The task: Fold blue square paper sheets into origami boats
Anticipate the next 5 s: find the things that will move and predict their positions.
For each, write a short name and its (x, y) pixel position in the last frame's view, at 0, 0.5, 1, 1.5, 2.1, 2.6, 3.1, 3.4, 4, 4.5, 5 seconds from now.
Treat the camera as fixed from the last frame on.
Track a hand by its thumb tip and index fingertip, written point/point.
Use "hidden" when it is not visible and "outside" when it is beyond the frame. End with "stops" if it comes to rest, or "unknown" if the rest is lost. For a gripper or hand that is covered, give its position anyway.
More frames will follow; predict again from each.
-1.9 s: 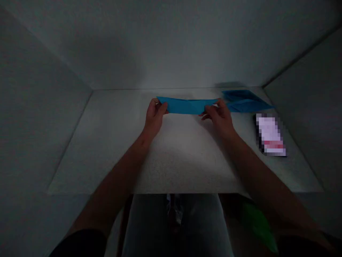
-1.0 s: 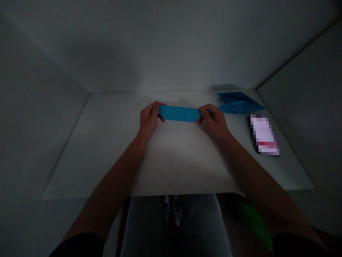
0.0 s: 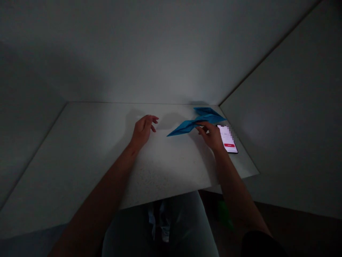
blue origami paper boat: (184, 128) (206, 123) (208, 126) stops
blue origami paper boat: (205, 111) (205, 111) (205, 111) (208, 103) (168, 128) (158, 121) (162, 129) (167, 130) (168, 125) (164, 128) (167, 129)
left hand: (152, 115)/(157, 119) (156, 118)/(160, 123) (157, 118)/(161, 123) (158, 120)/(161, 123) (160, 125)/(164, 122) (157, 121)/(152, 111) (160, 123)/(163, 115) (165, 128)/(166, 115) (171, 137)/(164, 113) (168, 131)/(161, 111) (169, 137)/(165, 112)
right hand: (196, 127)/(195, 124) (214, 128)/(213, 126) (218, 113)/(216, 111) (219, 97)/(217, 98) (162, 135)/(159, 130) (166, 129)/(166, 121) (162, 129)/(163, 125) (168, 123)/(170, 127) (178, 115)/(178, 122) (165, 128)/(164, 123) (168, 120)/(169, 123)

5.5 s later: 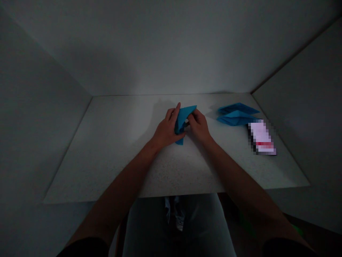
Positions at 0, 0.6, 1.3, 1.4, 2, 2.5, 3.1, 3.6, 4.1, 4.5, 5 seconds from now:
blue origami paper boat: (184, 121) (181, 112) (184, 109) (184, 110) (183, 118) (183, 117) (180, 117) (173, 122) (172, 118) (173, 114) (174, 109)
left hand: (184, 131)/(181, 103) (170, 111)/(172, 100) (168, 114)/(172, 106) (170, 116)/(172, 106) (176, 112)/(176, 117) (171, 109)/(172, 117) (174, 116)/(174, 109) (170, 108)/(167, 109) (141, 102)/(147, 105) (157, 102)/(154, 105) (154, 101)/(157, 111)
right hand: (185, 111)/(183, 115) (192, 115)/(196, 122) (203, 106)/(195, 111) (204, 105)/(196, 109) (189, 109)/(188, 105) (186, 113)/(186, 113) (181, 121)/(184, 117) (176, 129)/(180, 127) (193, 107)/(197, 109) (195, 106)/(199, 106) (197, 106)/(201, 104)

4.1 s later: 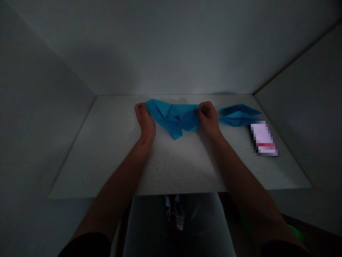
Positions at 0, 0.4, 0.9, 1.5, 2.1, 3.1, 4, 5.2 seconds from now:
blue origami paper boat: (174, 118) (175, 113) (176, 109) (177, 114) (176, 105) (130, 125) (119, 143) (104, 142)
left hand: (144, 102)/(149, 105) (159, 102)/(156, 105) (157, 101)/(159, 110) (163, 104)/(164, 111) (152, 98)/(154, 107) (104, 137)/(94, 131) (117, 127)/(99, 118) (145, 119)/(145, 106)
right hand: (194, 107)/(199, 109) (197, 106)/(200, 106) (198, 106)/(203, 105) (189, 118)/(186, 102) (199, 112)/(204, 88) (191, 113)/(190, 105) (188, 116)/(185, 113) (188, 112)/(185, 111)

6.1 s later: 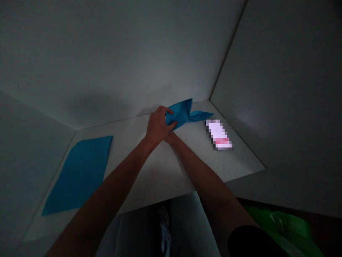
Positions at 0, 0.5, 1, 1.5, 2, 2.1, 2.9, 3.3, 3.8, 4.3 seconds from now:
blue origami paper boat: (179, 114) (145, 132) (148, 139) (153, 138) (152, 134) (149, 134) (149, 140) stops
left hand: (174, 121)/(171, 114) (146, 134)/(139, 134) (146, 134)/(145, 131) (148, 134)/(146, 128) (148, 137)/(145, 125) (147, 136)/(145, 125) (145, 132)/(148, 123) (155, 140)/(149, 122) (154, 140)/(148, 122) (150, 139)/(148, 123)

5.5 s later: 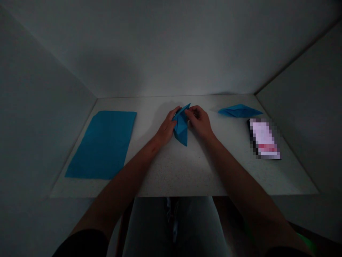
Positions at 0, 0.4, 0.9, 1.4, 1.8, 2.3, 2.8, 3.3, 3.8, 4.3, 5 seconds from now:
blue origami paper boat: (182, 126) (183, 125) (180, 116) (183, 116) (182, 113) (184, 111) (189, 109) (183, 113) (185, 116) (183, 116) (177, 121)
left hand: (177, 119)/(181, 106) (178, 119)/(182, 106) (170, 111)/(173, 106) (171, 112)/(170, 109) (168, 113)/(174, 113) (173, 115)/(177, 111) (174, 117)/(179, 106) (177, 118)/(178, 104) (182, 120)/(177, 104) (181, 122)/(180, 116) (173, 110)/(170, 110)
right hand: (184, 110)/(188, 113) (185, 109)/(189, 113) (191, 108)/(193, 114) (195, 104)/(197, 110) (177, 120)/(186, 117) (188, 110)/(189, 112) (183, 114)/(188, 108) (187, 115)/(188, 110) (191, 111)/(191, 112) (185, 115)/(189, 109) (181, 119)/(185, 118)

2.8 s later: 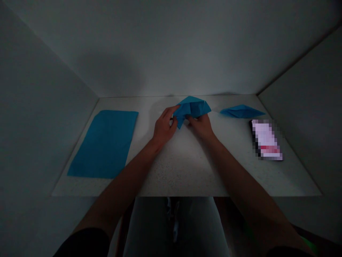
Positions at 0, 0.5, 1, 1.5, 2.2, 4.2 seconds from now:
blue origami paper boat: (190, 109) (185, 113) (186, 116) (185, 116) (179, 121) (112, 118)
left hand: (176, 117)/(181, 106) (179, 119)/(180, 105) (183, 120)/(179, 104) (182, 122)/(182, 116) (175, 110)/(171, 110) (85, 144)/(87, 146)
right hand: (185, 114)/(189, 109) (189, 115)/(190, 111) (193, 112)/(193, 112) (187, 115)/(191, 109) (183, 119)/(187, 119) (195, 105)/(198, 105)

